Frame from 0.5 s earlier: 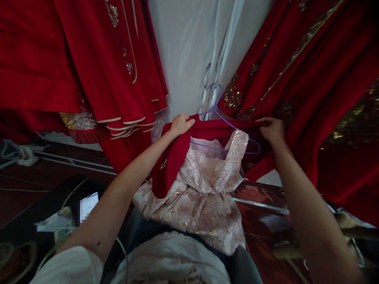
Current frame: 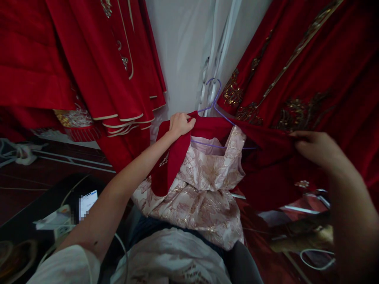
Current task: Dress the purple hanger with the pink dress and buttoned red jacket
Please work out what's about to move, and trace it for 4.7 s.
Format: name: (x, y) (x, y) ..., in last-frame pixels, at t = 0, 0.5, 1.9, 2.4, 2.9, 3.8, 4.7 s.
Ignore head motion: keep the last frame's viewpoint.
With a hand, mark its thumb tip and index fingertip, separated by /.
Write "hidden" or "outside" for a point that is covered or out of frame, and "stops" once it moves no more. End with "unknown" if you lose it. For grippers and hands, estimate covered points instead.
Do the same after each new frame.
pink brocade dress: (200, 189) (190, 196) (194, 209) stops
red buttoned jacket: (204, 130) (204, 136) (204, 148) (203, 153) (204, 154) (205, 154) (200, 148)
left hand: (193, 119)/(190, 125) (193, 121)/(192, 125) (201, 142)/(203, 140) (205, 146)/(204, 143) (207, 144)/(204, 144) (207, 145)/(206, 146) (179, 156)/(174, 149)
right hand: (298, 146)/(285, 139) (211, 157)/(205, 156) (208, 151)/(210, 138) (212, 143)/(208, 136) (209, 143)/(209, 136) (209, 144)/(208, 137) (233, 156)/(233, 151)

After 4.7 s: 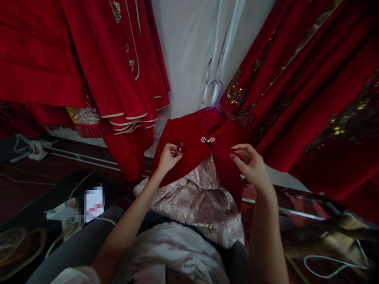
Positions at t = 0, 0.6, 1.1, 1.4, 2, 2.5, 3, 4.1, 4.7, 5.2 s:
left hand: (181, 154)/(176, 148) (185, 153)/(183, 147) (185, 151)/(184, 148) (184, 149)/(185, 146) (178, 158)/(177, 152) (177, 176)/(177, 176) (187, 198)/(193, 192) (181, 167)/(182, 167) stops
right hand: (232, 154)/(233, 150) (188, 152)/(189, 144) (189, 150)/(188, 145) (189, 148)/(188, 143) (198, 154)/(194, 153) (194, 174)/(197, 168) (214, 172)/(214, 166) (187, 170)/(188, 162) (185, 167)/(184, 164) (185, 167)/(183, 164)

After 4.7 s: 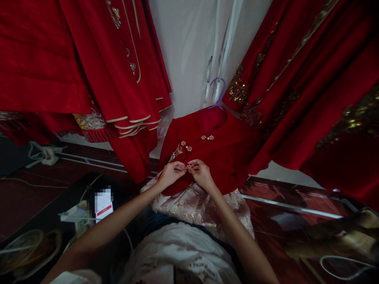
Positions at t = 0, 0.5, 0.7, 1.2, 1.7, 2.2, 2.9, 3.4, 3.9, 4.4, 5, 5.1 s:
left hand: (187, 171)/(186, 168) (185, 171)/(185, 168) (185, 171)/(186, 169) (180, 160)/(182, 159) (187, 173)/(188, 170) (188, 172)/(187, 171) (188, 150)/(189, 146) (190, 147)/(191, 150) (213, 140)/(209, 138) (212, 138)/(211, 137) (212, 138)/(209, 134) (206, 138)/(204, 135)
right hand: (190, 167)/(189, 164) (190, 167)/(188, 164) (190, 167)/(188, 166) (209, 158)/(209, 157) (196, 173)/(194, 171) (193, 172)/(194, 173) (197, 174)/(199, 175) (198, 173)/(199, 175) (211, 185)/(211, 184) (211, 177)/(208, 176) (212, 161)/(212, 161) (213, 145)/(213, 144)

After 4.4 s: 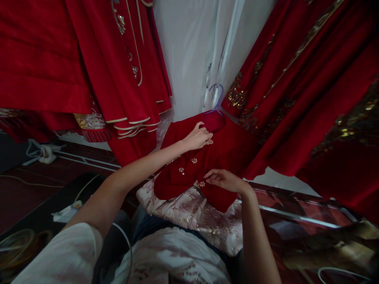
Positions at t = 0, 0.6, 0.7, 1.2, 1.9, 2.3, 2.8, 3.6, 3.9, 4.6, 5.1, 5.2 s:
purple wire hanger: (216, 110) (216, 110) (216, 110) (216, 110) (216, 112) (216, 112) (216, 114) (216, 114) (198, 152) (219, 135) (223, 118) (229, 115)
pink brocade dress: (191, 211) (191, 211) (191, 211) (191, 211) (200, 190) (200, 190) (199, 190) (201, 196) (196, 193) stops
red buttoned jacket: (204, 158) (204, 159) (203, 160) (214, 135) (209, 130) (191, 148) stops
right hand: (207, 181)/(204, 180) (208, 165)/(209, 165) (210, 148)/(210, 148) (224, 133)/(237, 126) (244, 125)/(249, 135) (247, 134)/(245, 138) (258, 158)/(256, 158) unknown

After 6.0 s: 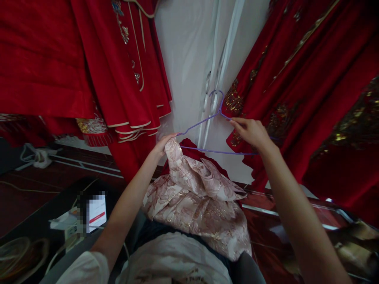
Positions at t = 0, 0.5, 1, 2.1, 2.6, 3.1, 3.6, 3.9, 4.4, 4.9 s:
purple wire hanger: (219, 118) (228, 110) (220, 127) (209, 131) stops
left hand: (177, 136)/(179, 134) (182, 125)/(184, 123) (179, 137)/(182, 135) (167, 151)/(164, 152) (180, 158)/(176, 151) (185, 148)/(186, 138) (195, 152)/(198, 147) (196, 157)/(196, 155) (193, 155)/(194, 155) (197, 161)/(200, 161)
right hand: (231, 122)/(230, 119) (241, 110)/(245, 109) (231, 129)/(233, 128) (233, 144)/(233, 136) (209, 179)/(212, 161) (236, 183)/(232, 170) (243, 232)/(230, 208) (217, 255)/(216, 218) (239, 195)/(241, 183) unknown

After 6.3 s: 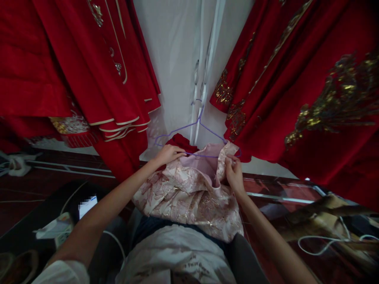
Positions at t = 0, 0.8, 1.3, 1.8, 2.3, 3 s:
purple wire hanger: (198, 126) (193, 126) (196, 125) (212, 105) (203, 103) (205, 111)
left hand: (185, 155)/(187, 153) (165, 143)/(158, 135) (174, 128)/(174, 125) (183, 102)/(183, 102) (173, 104)/(173, 106) (175, 117)/(176, 116)
right hand: (227, 159)/(228, 156) (218, 147)/(216, 147) (219, 147)/(218, 147) (240, 129)/(238, 134) (236, 123)/(235, 128) (238, 131)/(237, 134)

